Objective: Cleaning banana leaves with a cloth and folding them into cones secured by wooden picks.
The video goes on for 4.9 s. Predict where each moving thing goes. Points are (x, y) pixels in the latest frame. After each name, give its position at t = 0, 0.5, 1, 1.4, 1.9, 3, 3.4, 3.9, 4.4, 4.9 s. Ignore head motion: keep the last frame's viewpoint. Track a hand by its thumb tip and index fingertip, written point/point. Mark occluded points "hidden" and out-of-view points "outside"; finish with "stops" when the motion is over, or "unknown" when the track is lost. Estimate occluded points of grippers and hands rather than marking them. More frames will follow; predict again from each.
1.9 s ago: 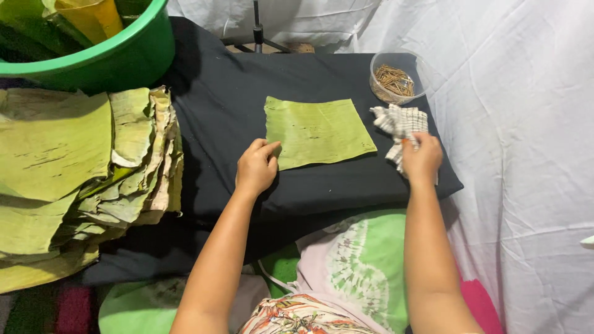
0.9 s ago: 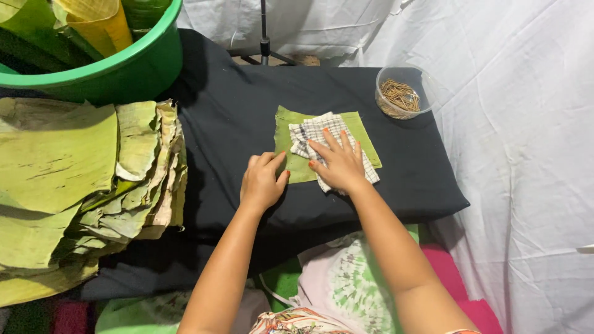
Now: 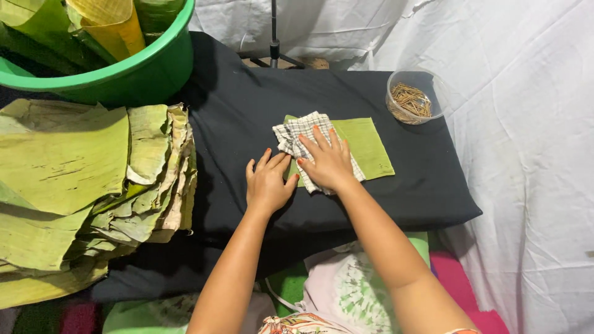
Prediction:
white checkered cloth: (317, 150) (361, 134) (334, 154) (366, 142) (362, 122) (370, 132) (335, 157) (335, 157) (331, 154) (277, 149)
left hand: (295, 176)/(288, 157) (294, 175)/(286, 156) (294, 176)/(286, 157) (294, 175)/(286, 157) (293, 177)/(286, 157) (293, 176)/(285, 156) (293, 176)/(285, 156) (292, 172)/(285, 153) (369, 171)/(357, 144) (298, 149)/(294, 142)
right hand: (299, 160)/(300, 135) (349, 137)/(347, 122) (319, 166)/(319, 144) (355, 150)/(352, 133) (357, 132)/(362, 115) (367, 134)/(378, 119) (373, 154)/(378, 139) (381, 156)/(385, 143) (383, 155)/(377, 150) (382, 155)/(376, 151)

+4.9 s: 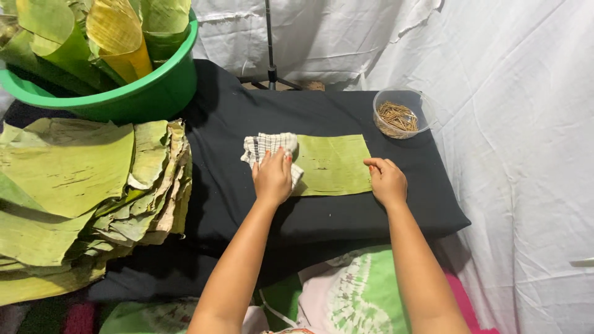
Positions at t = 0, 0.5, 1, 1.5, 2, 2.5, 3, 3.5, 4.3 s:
white checkered cloth: (273, 161) (332, 163) (278, 146) (332, 173) (283, 164) (331, 172) (313, 155) (285, 150) (212, 146)
left hand: (291, 160)/(289, 153) (360, 183)/(358, 158) (296, 157)/(297, 144) (357, 190)/(352, 166) (302, 174)/(297, 155) (355, 188)/(351, 163) (338, 169)/(332, 145) (300, 162)/(298, 145) (227, 151)/(222, 135)

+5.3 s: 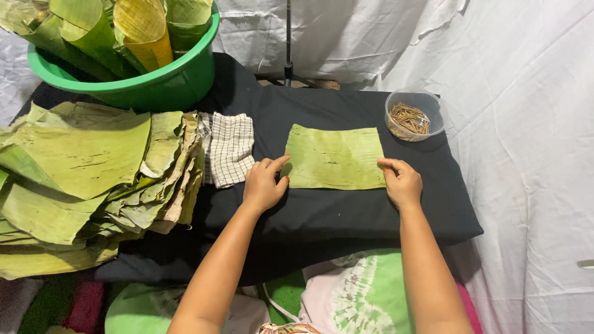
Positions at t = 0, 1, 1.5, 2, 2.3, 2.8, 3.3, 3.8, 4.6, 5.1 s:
rectangular green banana leaf piece: (335, 159) (329, 166) (334, 151) stops
white checkered cloth: (228, 148) (228, 148) (228, 148) (228, 148) (228, 148) (228, 148) (227, 142) (328, 157) (301, 140) (333, 146)
left hand: (286, 179)/(288, 156) (277, 169)/(278, 165) (270, 136)/(273, 129) (286, 142)/(280, 137) (283, 146)/(280, 142) (279, 145)/(271, 130) (239, 154)/(235, 155) (332, 162)/(323, 142) (327, 158)/(318, 135) (348, 153)/(342, 131)
right hand: (386, 167)/(381, 160) (384, 179)/(380, 170) (392, 150)/(392, 147) (378, 137)/(377, 139) (375, 146)/(380, 134) (373, 163)/(371, 154) (374, 162)/(371, 153) (374, 163)/(369, 154) stops

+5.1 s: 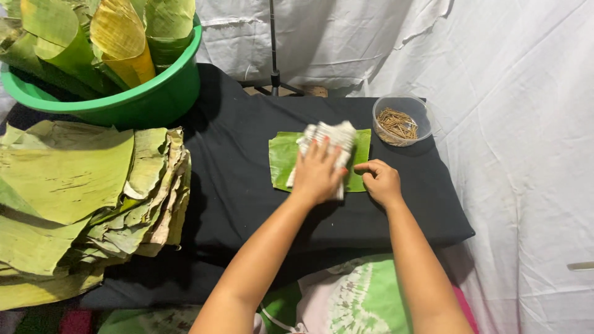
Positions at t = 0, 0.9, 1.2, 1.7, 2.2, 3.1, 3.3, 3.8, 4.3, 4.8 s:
white checkered cloth: (324, 157) (279, 145) (310, 169) (282, 163) (306, 144) (263, 139) (300, 144) (283, 154) (329, 169) (331, 170)
left hand: (339, 163)/(333, 141) (284, 146)/(281, 141) (343, 190)/(342, 166) (313, 180)/(307, 156) (316, 150)/(311, 136) (274, 140)/(268, 138) (312, 157)/(303, 139) (295, 167)/(286, 151) (336, 165)/(320, 145) (282, 174)/(275, 155)
right hand: (366, 173)/(357, 166) (368, 173)/(358, 166) (368, 173)/(358, 167) (368, 173)/(358, 167) (367, 174)/(357, 167) (368, 174)/(358, 167) (367, 174)/(357, 168) (368, 173)/(358, 165) (367, 174)/(361, 160) (346, 166)/(346, 155)

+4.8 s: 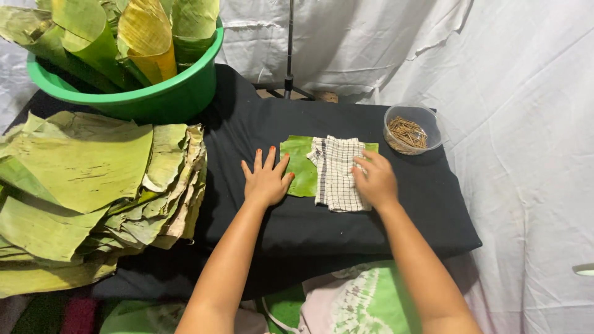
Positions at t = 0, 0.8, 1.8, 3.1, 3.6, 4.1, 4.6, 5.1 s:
white checkered cloth: (340, 173) (368, 171) (328, 166) (322, 168) (362, 161) (346, 164) (327, 166) (359, 161)
right hand: (355, 170)/(356, 159) (353, 174)/(352, 159) (309, 172)/(308, 155) (300, 177)/(298, 157) (345, 162)/(341, 148) (352, 155)/(353, 142) (305, 170)/(305, 152) (339, 162)/(341, 144)

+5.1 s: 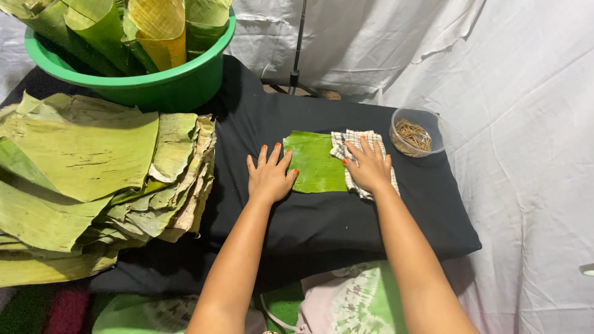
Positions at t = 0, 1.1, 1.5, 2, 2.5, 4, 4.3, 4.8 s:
white checkered cloth: (365, 161) (333, 177) (365, 183) (432, 188) (437, 195) (439, 200) stops
left hand: (296, 171)/(288, 150) (298, 173)/(291, 153) (298, 173)/(291, 152) (297, 173)/(291, 153) (295, 169)/(291, 148) (290, 185)/(292, 181) (289, 157)/(293, 153) (287, 142)/(287, 141)
right hand: (344, 162)/(347, 144) (313, 183)/(321, 156) (347, 185)/(354, 161) (441, 179)/(445, 172) (404, 196)/(418, 177) (391, 191)/(387, 184) (401, 169)/(399, 163) (382, 142)/(380, 139)

